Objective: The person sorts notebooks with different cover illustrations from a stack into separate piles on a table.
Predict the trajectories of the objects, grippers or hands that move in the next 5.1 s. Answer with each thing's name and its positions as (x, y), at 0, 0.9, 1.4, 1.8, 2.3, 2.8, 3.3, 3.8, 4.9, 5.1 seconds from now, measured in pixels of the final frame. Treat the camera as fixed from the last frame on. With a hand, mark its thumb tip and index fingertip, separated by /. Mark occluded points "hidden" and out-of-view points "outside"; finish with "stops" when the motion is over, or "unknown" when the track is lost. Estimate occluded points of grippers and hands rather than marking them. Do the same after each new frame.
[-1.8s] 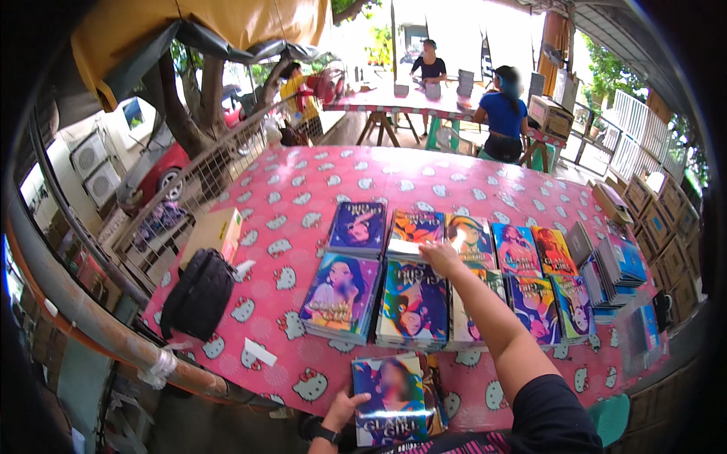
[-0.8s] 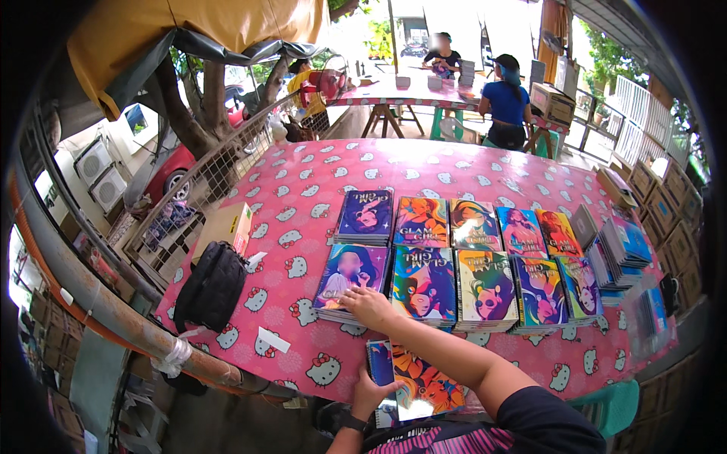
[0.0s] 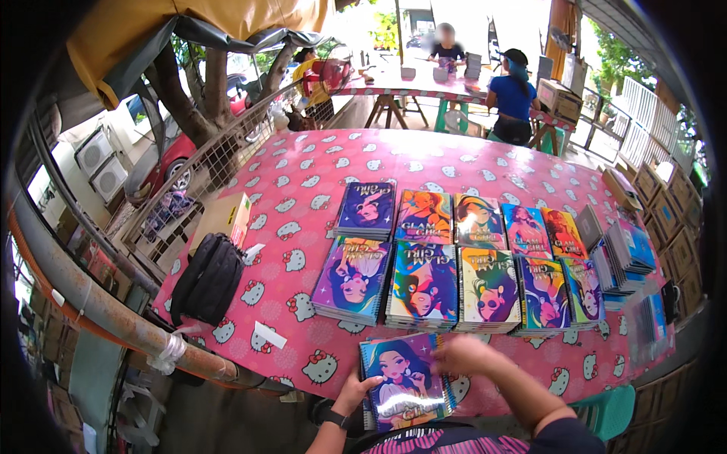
stack of spiral notebooks: (406, 384) (407, 394) (405, 387) (408, 365) (403, 362) (438, 360) (589, 356) (665, 256) (638, 234) (642, 237)
purple and teal notebook: (402, 377) (405, 403) hidden hidden hidden hidden hidden hidden hidden hidden
navy cover notebook: (367, 208) (392, 344) (406, 377) hidden hidden hidden hidden hidden hidden hidden
left hand: (381, 376)/(375, 362) (361, 365)/(375, 362) (384, 381)/(380, 369) (387, 401)/(363, 359) (385, 390)/(369, 358) (421, 390)/(396, 353) (579, 361)/(595, 350) (648, 240)/(650, 245) (632, 227)/(619, 227) (639, 231)/(627, 234)
right hand: (435, 375)/(433, 352) (436, 370)/(429, 361) (430, 369)/(430, 361) (437, 393)/(436, 346) (423, 389)/(429, 349) (448, 391)/(453, 365) (605, 339)/(580, 334) (673, 255)/(662, 252) (647, 263)/(644, 258) (650, 265)/(649, 260)

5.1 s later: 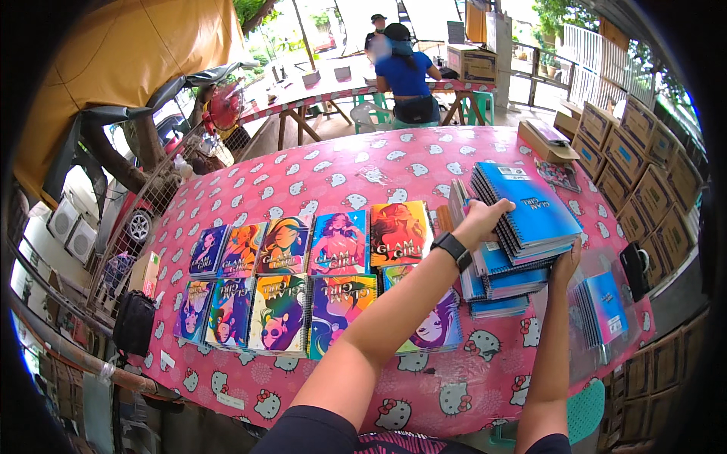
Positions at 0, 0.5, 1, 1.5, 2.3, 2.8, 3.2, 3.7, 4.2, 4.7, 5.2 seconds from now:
stack of spiral notebooks: (527, 207) (521, 215) (521, 217) (522, 216) (514, 213) stops
green and lilac notebook: (429, 318) (429, 318) (429, 318) (429, 318) (429, 318) (429, 318) (429, 318) (429, 318) (392, 327) (312, 363) (289, 385)
red and yellow notebook: (400, 234) (400, 234) (400, 234) (400, 234) (400, 234) (400, 234) (400, 234) (400, 234) (400, 234) (404, 230) (340, 247)
left hand: (511, 202)/(498, 209) (469, 177)/(450, 169) (468, 179)/(462, 173) (463, 157)/(470, 158) (448, 152)/(442, 142) (305, 337)/(317, 332) (316, 396)/(319, 389) (317, 393)/(320, 392) (324, 353)/(353, 356) (292, 365)/(295, 347) (268, 387)/(272, 371)
right hand: (568, 238)/(567, 230) (589, 240)/(569, 231) (582, 239)/(562, 236) (596, 235)/(580, 218) (602, 244)/(596, 234) (374, 354)/(376, 352) (246, 400)/(249, 396) (336, 332)/(342, 303) (391, 379)/(392, 353) (381, 270)/(384, 240) (359, 283)/(362, 271)

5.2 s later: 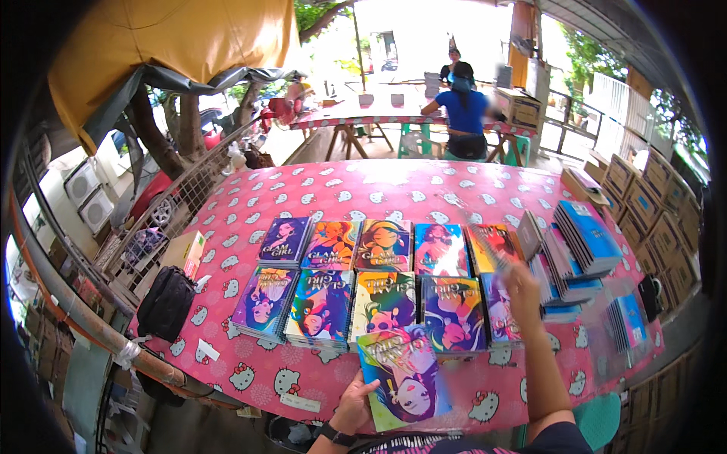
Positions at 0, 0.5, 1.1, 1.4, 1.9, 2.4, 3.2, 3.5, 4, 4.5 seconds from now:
red and yellow notebook: (486, 244) (366, 399) (361, 397) hidden hidden hidden hidden hidden hidden hidden
indigo and yellow notebook: (453, 313) (453, 313) (446, 335) (352, 397) (332, 393) (339, 393) hidden hidden hidden hidden
pink and cyan notebook: (441, 250) (441, 250) (441, 250) (441, 250) (447, 248) (448, 227) (324, 398) hidden hidden hidden
cream and green notebook: (384, 303) (384, 303) (384, 303) (384, 303) (384, 303) (384, 303) (383, 309) (327, 402) (312, 395) hidden
golden portrait notebook: (384, 244) (384, 244) (384, 244) (384, 244) (384, 244) (384, 244) (384, 244) (384, 244) (395, 243) (309, 396)
left hand: (375, 380)/(379, 364) (350, 401)/(355, 393) (335, 386)/(351, 387) (342, 397)/(345, 394) (306, 387)/(308, 377) (314, 386)/(316, 378) (302, 379)/(316, 379) (311, 391)/(315, 382) (294, 386)/(296, 376) (290, 381)/(299, 380)
right hand: (506, 273)/(503, 265) (399, 373)/(396, 354) (434, 378)/(443, 357) (338, 441)/(336, 422) (430, 275)/(436, 249) (462, 239)/(462, 234) (394, 346)/(388, 332) (352, 375)/(345, 369) (389, 262)/(388, 248) (321, 353)/(316, 321)

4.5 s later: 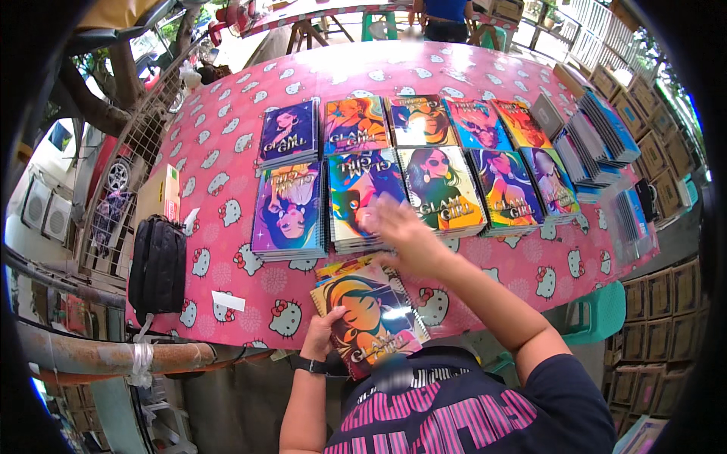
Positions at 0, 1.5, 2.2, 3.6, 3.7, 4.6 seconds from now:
orange cover notebook: (356, 124) (332, 318) hidden hidden hidden hidden
purple and teal notebook: (289, 208) (284, 206) (323, 325) hidden hidden hidden
stack of spiral notebooks: hidden hidden hidden (354, 278) (363, 281) (451, 314)
left hand: (339, 308)/(346, 302) (286, 317)/(306, 306) (307, 333)/(303, 313) (337, 332)/(310, 293) (346, 323)/(317, 282) (427, 311)/(417, 296)
right hand: (379, 259)/(368, 219) (296, 256)/(277, 223) (282, 168)/(274, 154) (393, 306)/(382, 260) (396, 296)/(392, 247) (492, 280)/(470, 271)

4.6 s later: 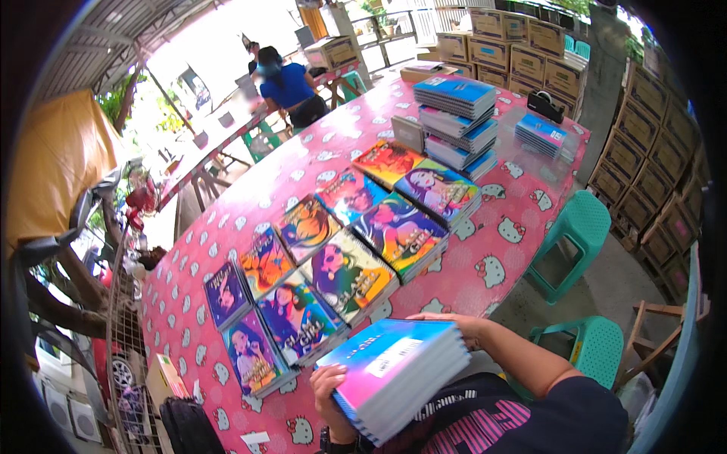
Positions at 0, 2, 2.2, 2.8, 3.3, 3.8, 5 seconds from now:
stack of spiral notebooks: (394, 369) (447, 81) stops
green and lilac notebook: (438, 190) (432, 238) (413, 247) (402, 258) hidden hidden hidden
green and lilac notebook: hidden (448, 164) (448, 164) (448, 164) (457, 191) stops
red and yellow notebook: (389, 161) (389, 161) (389, 159) (383, 163) (389, 263) (436, 340) hidden
indigo and yellow notebook: (401, 233) (401, 233) (401, 233) (401, 233) (401, 233) (393, 238) (409, 347)
left hand: (361, 382)/(342, 378) (423, 244)/(418, 239) (401, 258)/(394, 250) (370, 266)/(378, 258) (391, 272)/(383, 270) (417, 353)/(408, 349) (392, 360)/(386, 352)
right hand: (420, 319)/(406, 321) (470, 252)/(452, 247) (396, 191)/(388, 175) (398, 179)/(391, 168) (425, 216)/(419, 202) (420, 279)/(400, 258) (385, 219)/(382, 198)

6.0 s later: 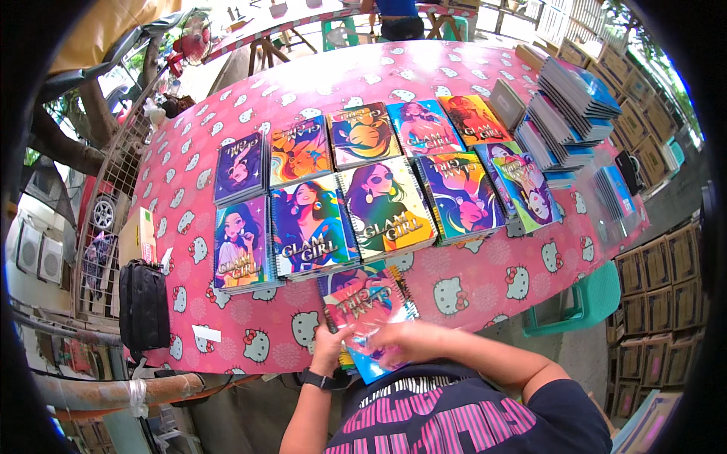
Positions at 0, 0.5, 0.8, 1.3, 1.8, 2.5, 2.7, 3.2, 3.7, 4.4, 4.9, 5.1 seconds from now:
cream and green notebook: (387, 205) (370, 234) (349, 324) (343, 329) (346, 329) hidden hidden hidden hidden hidden hidden hidden
golden portrait notebook: (363, 134) (363, 134) (363, 134) (365, 135) (367, 133) (332, 343) hidden hidden hidden hidden hidden hidden
blue multicolor notebook: (312, 225) (312, 225) (312, 225) (312, 225) (312, 225) (311, 228) (315, 313) (334, 330) hidden hidden hidden hidden
orange cover notebook: (299, 150) (299, 150) (299, 150) (299, 150) (299, 150) (299, 150) (299, 150) (302, 151) (323, 358) (332, 340) hidden hidden
purple and teal notebook: (242, 242) (242, 242) (242, 242) (242, 242) (242, 242) (242, 242) (242, 242) (242, 242) (242, 242) (238, 267) (332, 342) (333, 340)
left hand: (351, 324)/(343, 309) (312, 312)/(329, 306) (324, 325)/(327, 315) (323, 330)/(324, 319) (323, 331)/(325, 318) (312, 338)/(313, 324) (285, 334)/(308, 324) (313, 340)/(311, 327) (284, 332)/(306, 321) (280, 338)/(306, 322) (308, 351)/(307, 328) (326, 352)/(303, 325)
right hand: (384, 356)/(370, 338) (380, 287)/(374, 270) (345, 221)/(336, 204) (351, 176)/(355, 144) (364, 157)/(355, 147) (329, 270)/(315, 254) (346, 335)/(330, 326) (310, 178)/(305, 170) (325, 336)/(315, 332) (264, 297)/(247, 289) (251, 187)/(244, 175) (260, 173)/(255, 173)

